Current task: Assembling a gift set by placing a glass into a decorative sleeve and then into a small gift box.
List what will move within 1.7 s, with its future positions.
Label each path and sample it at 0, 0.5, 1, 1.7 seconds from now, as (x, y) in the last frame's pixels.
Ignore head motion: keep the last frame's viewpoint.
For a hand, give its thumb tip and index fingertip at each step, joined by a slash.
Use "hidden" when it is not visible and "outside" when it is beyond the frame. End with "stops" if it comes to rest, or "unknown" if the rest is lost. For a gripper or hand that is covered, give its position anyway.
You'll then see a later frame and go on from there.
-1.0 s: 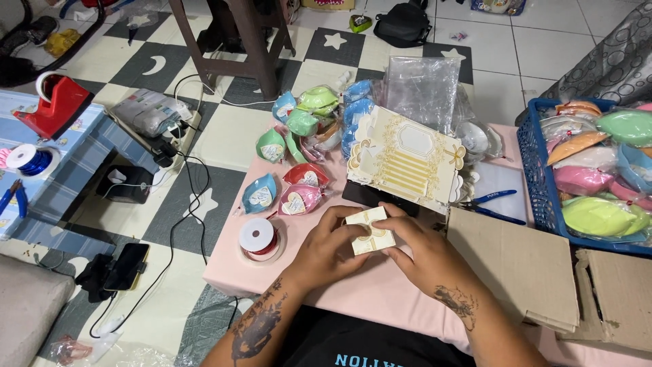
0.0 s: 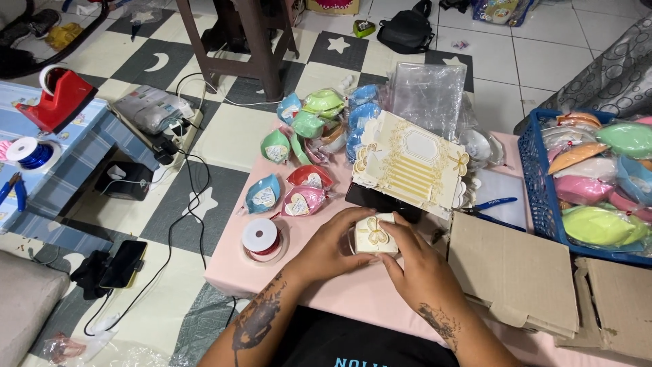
left hand: (376, 260)/(373, 212) (391, 256)/(372, 223) (397, 267)/(376, 222) (380, 158)/(363, 137)
right hand: (382, 260)/(382, 225) (393, 257)/(385, 222) (435, 231)/(424, 202) (444, 178)/(458, 178)

